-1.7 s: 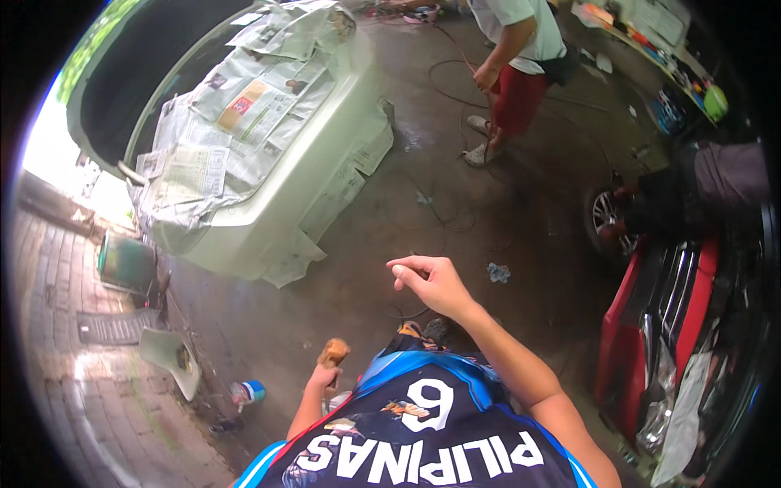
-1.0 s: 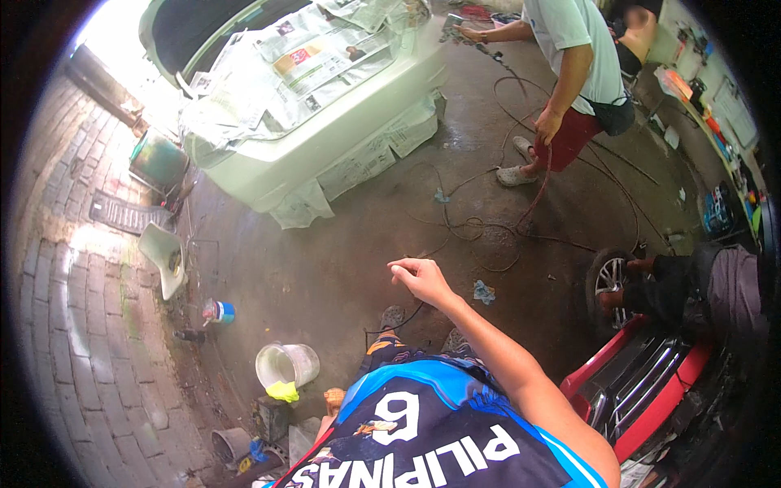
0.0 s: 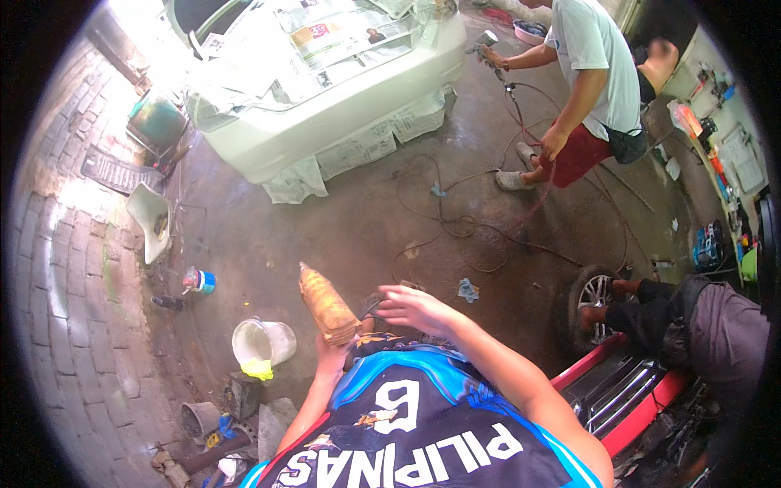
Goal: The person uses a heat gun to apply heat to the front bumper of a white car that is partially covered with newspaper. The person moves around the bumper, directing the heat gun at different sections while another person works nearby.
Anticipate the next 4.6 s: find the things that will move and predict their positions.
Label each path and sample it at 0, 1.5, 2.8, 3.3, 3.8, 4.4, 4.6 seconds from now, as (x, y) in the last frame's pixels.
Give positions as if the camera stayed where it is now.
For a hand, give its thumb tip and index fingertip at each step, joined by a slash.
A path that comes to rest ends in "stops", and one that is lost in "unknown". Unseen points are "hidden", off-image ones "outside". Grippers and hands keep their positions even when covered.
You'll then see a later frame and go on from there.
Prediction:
orange heat gun: (327, 307) (316, 375) (292, 345) (268, 297) (300, 337) (282, 342) (276, 343)
white power strip with extension cord: hidden (409, 291) (363, 252) (371, 249) (385, 255) (394, 268) (390, 259)
left hand: (356, 337)/(346, 324) (330, 393)/(327, 391) (298, 356)/(297, 352) (274, 312)/(270, 314) (304, 350)/(304, 353) (282, 371)/(285, 368) (276, 358)/(280, 354)
right hand: (396, 297)/(384, 295) (440, 278)/(429, 282) (414, 232)/(402, 235) (424, 230)/(413, 233) (437, 222)/(434, 230) (447, 267)/(439, 270) (457, 279)/(447, 282)

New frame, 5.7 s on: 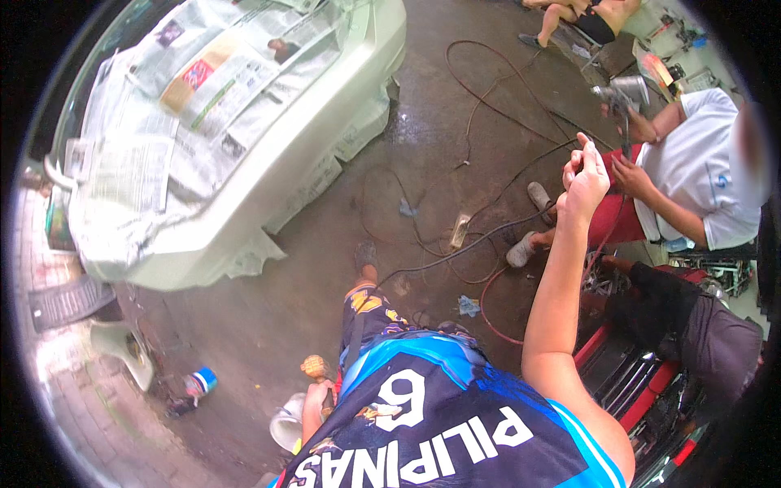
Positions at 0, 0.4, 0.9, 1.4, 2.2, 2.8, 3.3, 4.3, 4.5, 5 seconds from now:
orange heat gun: (315, 368) (323, 236) (461, 90) (487, 15) outside outside outside outside outside outside
white power strip with extension cord: (460, 231) (462, 93) (500, 42) (511, 10) outside outside outside outside outside outside
left hand: (330, 383)/(333, 386) (322, 257)/(323, 260) (458, 95)/(448, 100) (487, 19)/(478, 22) outside outside outside outside outside outside
right hand: (592, 144)/(580, 136) (594, 60)/(586, 58) (571, 4)/(566, 5) outside outside outside outside outside outside outside

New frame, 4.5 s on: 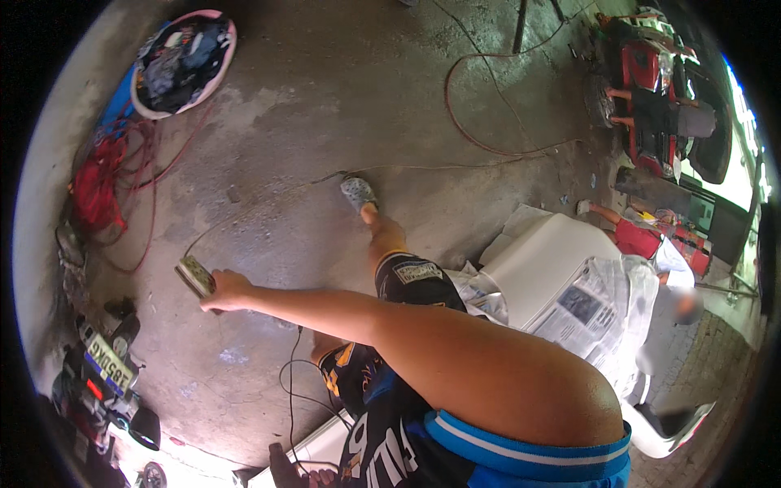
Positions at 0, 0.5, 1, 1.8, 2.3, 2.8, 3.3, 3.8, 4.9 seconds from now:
orange heat gun: (284, 468) outside outside outside outside outside outside outside outside
white power strip with extension cord: (196, 278) (138, 394) outside outside (191, 460) (198, 428) stops
left hand: (260, 456)/(258, 450) outside outside outside outside outside outside outside outside
right hand: (206, 309)/(218, 293) (149, 419)/(157, 406) outside outside (192, 458)/(194, 453) (201, 429)/(204, 420) (214, 430)/(222, 422) (204, 419)/(206, 419) (196, 423)/(197, 420)

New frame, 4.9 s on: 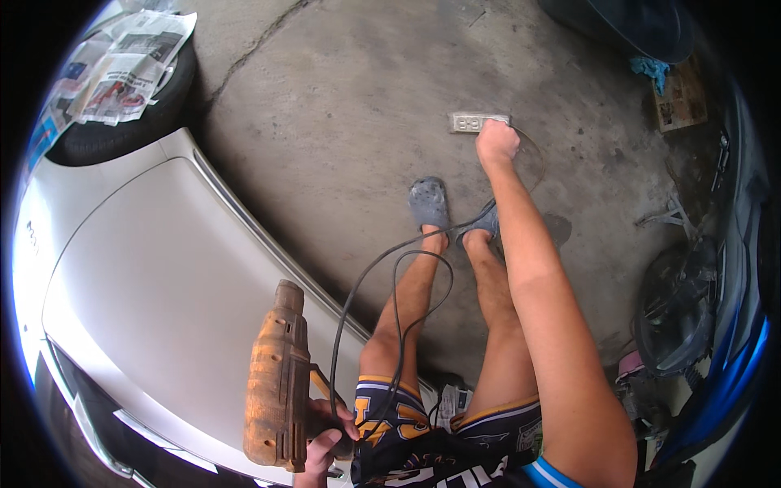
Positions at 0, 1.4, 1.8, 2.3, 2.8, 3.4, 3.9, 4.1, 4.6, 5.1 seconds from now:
right hand: (489, 131)/(490, 135) outside/(558, 1) unknown

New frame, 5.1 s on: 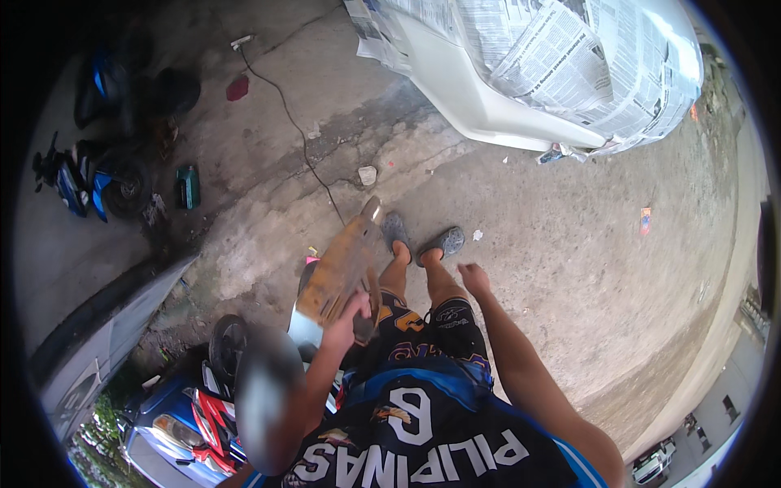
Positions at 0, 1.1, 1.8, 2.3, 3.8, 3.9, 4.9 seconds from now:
orange heat gun: (340, 271) (316, 335) (343, 203) (349, 201) (95, 175) (99, 168) (182, 126)
left hand: (360, 296)/(358, 298) (342, 370)/(341, 363) (364, 218)/(358, 216) (371, 204)/(366, 204) (107, 180)/(105, 179) (112, 173)/(110, 172) (185, 119)/(188, 122)
right hand: (456, 263)/(463, 268) (362, 267)/(367, 266) (437, 226)/(440, 229) (446, 198)/(450, 198) (247, 107)/(257, 108) (247, 100)/(258, 102) (270, 50)/(272, 44)

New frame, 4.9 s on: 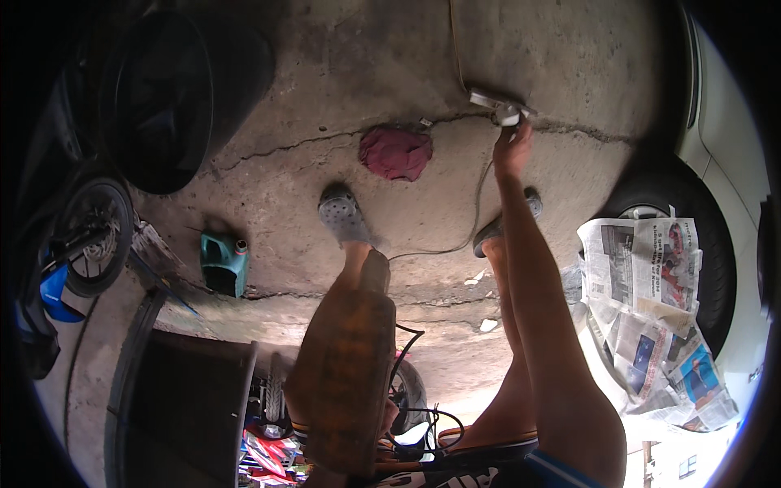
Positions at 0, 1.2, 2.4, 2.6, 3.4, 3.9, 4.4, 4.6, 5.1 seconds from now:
orange heat gun: (349, 372) (352, 374) (531, 487) (508, 487) (513, 478) outside outside outside outside
left hand: (381, 390)/(373, 378) (401, 400)/(392, 381) outside outside (494, 481)/(505, 481) outside outside outside outside
right hand: (508, 120)/(519, 110) (510, 95)/(516, 92) (454, 422)/(444, 414) (447, 432)/(440, 422) (479, 432)/(484, 425) (477, 462)/(483, 456) (476, 440)/(477, 436) (474, 448)/(474, 444) (478, 442)/(481, 439)

